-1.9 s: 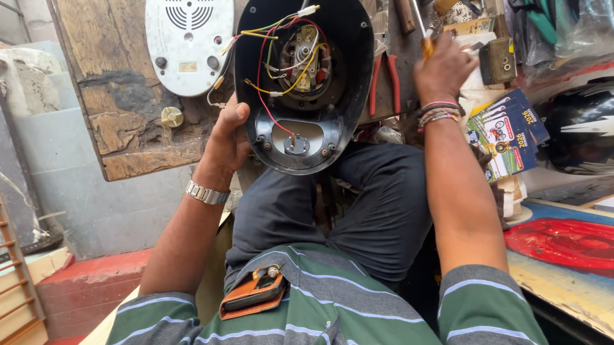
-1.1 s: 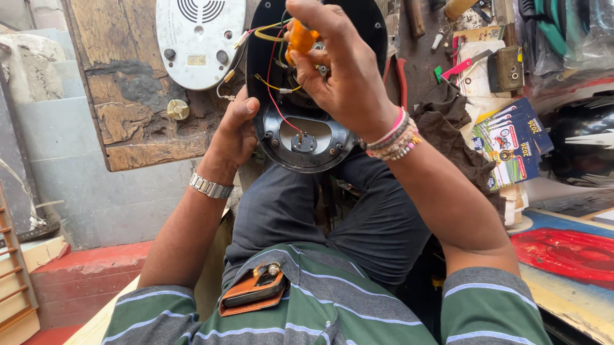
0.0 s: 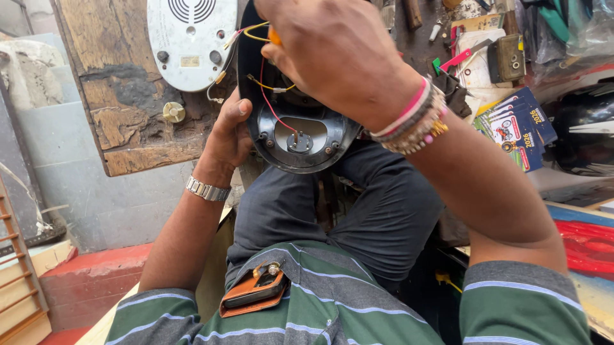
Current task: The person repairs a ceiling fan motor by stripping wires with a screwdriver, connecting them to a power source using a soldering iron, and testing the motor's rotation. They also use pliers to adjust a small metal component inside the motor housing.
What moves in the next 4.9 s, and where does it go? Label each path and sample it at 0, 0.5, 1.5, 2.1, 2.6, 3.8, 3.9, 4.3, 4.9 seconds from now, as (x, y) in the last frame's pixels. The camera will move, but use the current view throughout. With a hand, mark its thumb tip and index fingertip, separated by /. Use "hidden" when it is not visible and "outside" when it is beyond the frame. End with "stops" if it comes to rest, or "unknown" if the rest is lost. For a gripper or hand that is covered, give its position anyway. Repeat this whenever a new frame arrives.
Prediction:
black mixer motor housing with wires: (305, 96) (306, 99) (301, 100) (299, 98) (299, 78) (303, 35) (288, 28) (278, 11) (247, 21)
orange-handled screwdriver: (275, 36) (276, 34) hidden hidden hidden (418, 48) stops
left hand: (246, 102)/(271, 70) (246, 101)/(270, 71) (243, 103)/(268, 72) (240, 104)/(267, 72) (235, 106)/(261, 75) (323, 138)/(310, 117) (318, 126)/(292, 115) (305, 95)/(292, 45) (184, 56)/(173, 36)
right hand: (269, 54)/(267, 12) (270, 49)/(269, 14) (247, 44)/(249, 29) (261, 53)/(266, 36) unknown

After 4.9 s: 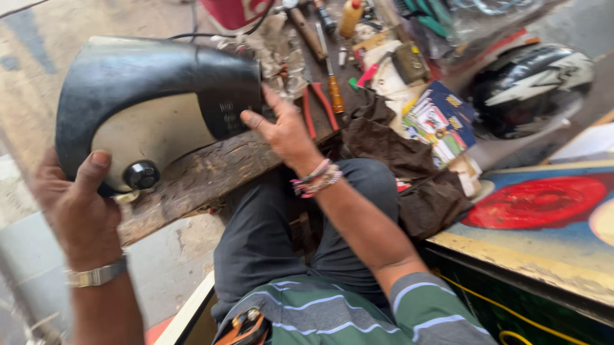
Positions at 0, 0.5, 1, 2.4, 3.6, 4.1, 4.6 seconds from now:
black mixer motor housing with wires: (158, 110) (160, 96) (132, 104) (161, 106) (171, 112) (193, 108) (164, 125)
left hand: (106, 156)/(94, 142) (91, 175)/(107, 146) (94, 179)/(114, 139) (94, 190)/(119, 146) (90, 180)/(71, 122) (187, 106)/(169, 100) (198, 176)/(200, 165)
right hand: (245, 114)/(248, 85) (299, 52)/(277, 17) (239, 46)/(217, 24) (259, 38)/(256, 17) (315, 55)/(280, 49) (251, 93)/(224, 98) (241, 125)/(240, 123)

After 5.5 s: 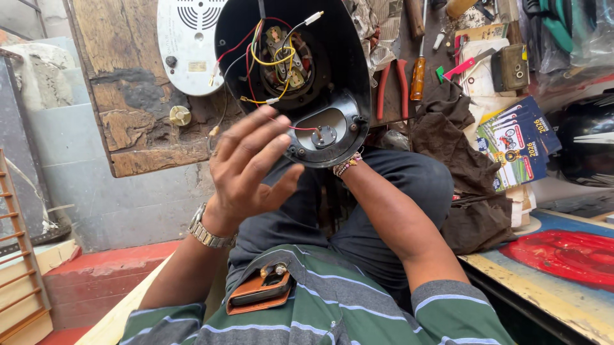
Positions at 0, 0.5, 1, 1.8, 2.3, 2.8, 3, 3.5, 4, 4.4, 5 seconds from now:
black mixer motor housing with wires: (293, 75) (309, 67) (311, 65) outside stops
left hand: (309, 165)/(299, 134) (323, 161)/(311, 143) (326, 152)/(312, 136) outside outside outside outside outside outside outside outside
right hand: (299, 123)/(299, 109) (394, 86)/(397, 85) (415, 120)/(417, 117) outside outside outside outside outside outside outside outside

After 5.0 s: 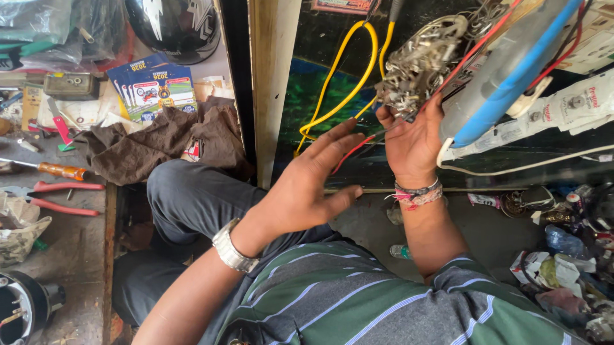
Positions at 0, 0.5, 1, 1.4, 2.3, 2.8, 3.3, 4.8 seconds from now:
magnet ring covered in screws and metal parts: (422, 65) (448, 76) (454, 84) (440, 123) (443, 112) (457, 105) (428, 93) (423, 61)
grey and blue electric iron: (507, 75) (523, 89) (543, 100) (480, 183) (497, 155) (529, 134) (511, 114) (495, 78)
red test lead wire: (443, 88) (371, 152) (382, 156) (385, 182) (379, 174) (384, 166) (394, 146) (395, 63)
left hand: (356, 197)/(361, 133) (358, 187)/(363, 143) (372, 213)/(387, 210) outside (410, 239)/(396, 239) (366, 218)/(350, 221) (372, 200)/(368, 187) (368, 131)/(363, 75)
right hand: (441, 98)/(420, 79) (442, 102)/(401, 78) (443, 103)/(399, 86) (458, 132)/(417, 120) (444, 127)/(406, 113) (444, 118)/(405, 102) (443, 115)/(400, 95) (401, 108)/(423, 83)

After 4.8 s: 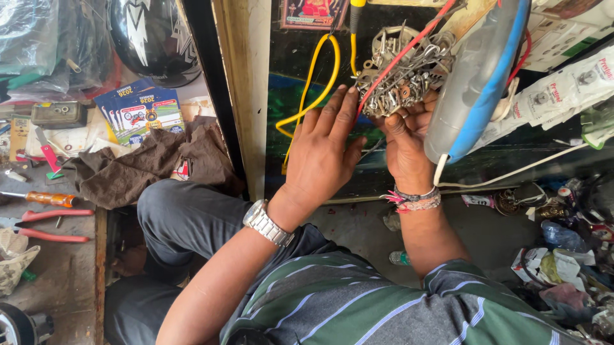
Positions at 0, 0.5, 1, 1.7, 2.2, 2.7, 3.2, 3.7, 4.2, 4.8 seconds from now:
magnet ring covered in screws and metal parts: (403, 72) (376, 77) (379, 76) (398, 82) (402, 84) (422, 88) (411, 93) (417, 92) (416, 92) hidden
grey and blue electric iron: (478, 84) (449, 75) (468, 76) (476, 73) (484, 73) (517, 78) (496, 80) (489, 82) (486, 84) hidden
red test lead wire: (384, 75) (347, 61) (346, 67) (356, 74) (365, 80) (415, 90) (427, 108) (428, 115) stops
left hand: (362, 140)/(353, 87) (334, 104)/(338, 80) (331, 104)/(337, 84) (336, 113)/(343, 102) (341, 120)/(347, 113) (369, 159)/(373, 137) (379, 185)/(379, 159) (378, 201)/(388, 165) (379, 211)/(401, 177) (219, 204)/(217, 199)
right hand: (392, 117)/(412, 92) (389, 114)/(392, 94) (389, 112)/(396, 95) (395, 112)/(398, 86) (401, 112)/(398, 88) (424, 109)/(404, 94) (417, 111)/(386, 95) (426, 114)/(392, 93) (416, 111)/(382, 100) (351, 168)/(352, 169)

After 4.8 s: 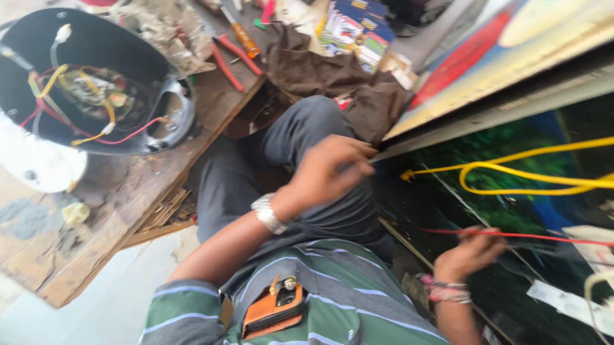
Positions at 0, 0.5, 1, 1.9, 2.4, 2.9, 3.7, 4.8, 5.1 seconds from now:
left hand: (361, 174)/(364, 169) (133, 185)/(130, 188) (171, 174)/(161, 176) (180, 181)/(167, 171) (180, 179)/(167, 168) (181, 180)/(168, 170) (192, 163)/(169, 166) (181, 176)/(167, 174) (180, 179)/(170, 178)
right hand: (489, 230)/(489, 230) (371, 228)/(373, 228) (258, 154)/(252, 137) outside outside outside outside (211, 101)/(206, 100) (213, 99)/(208, 99)

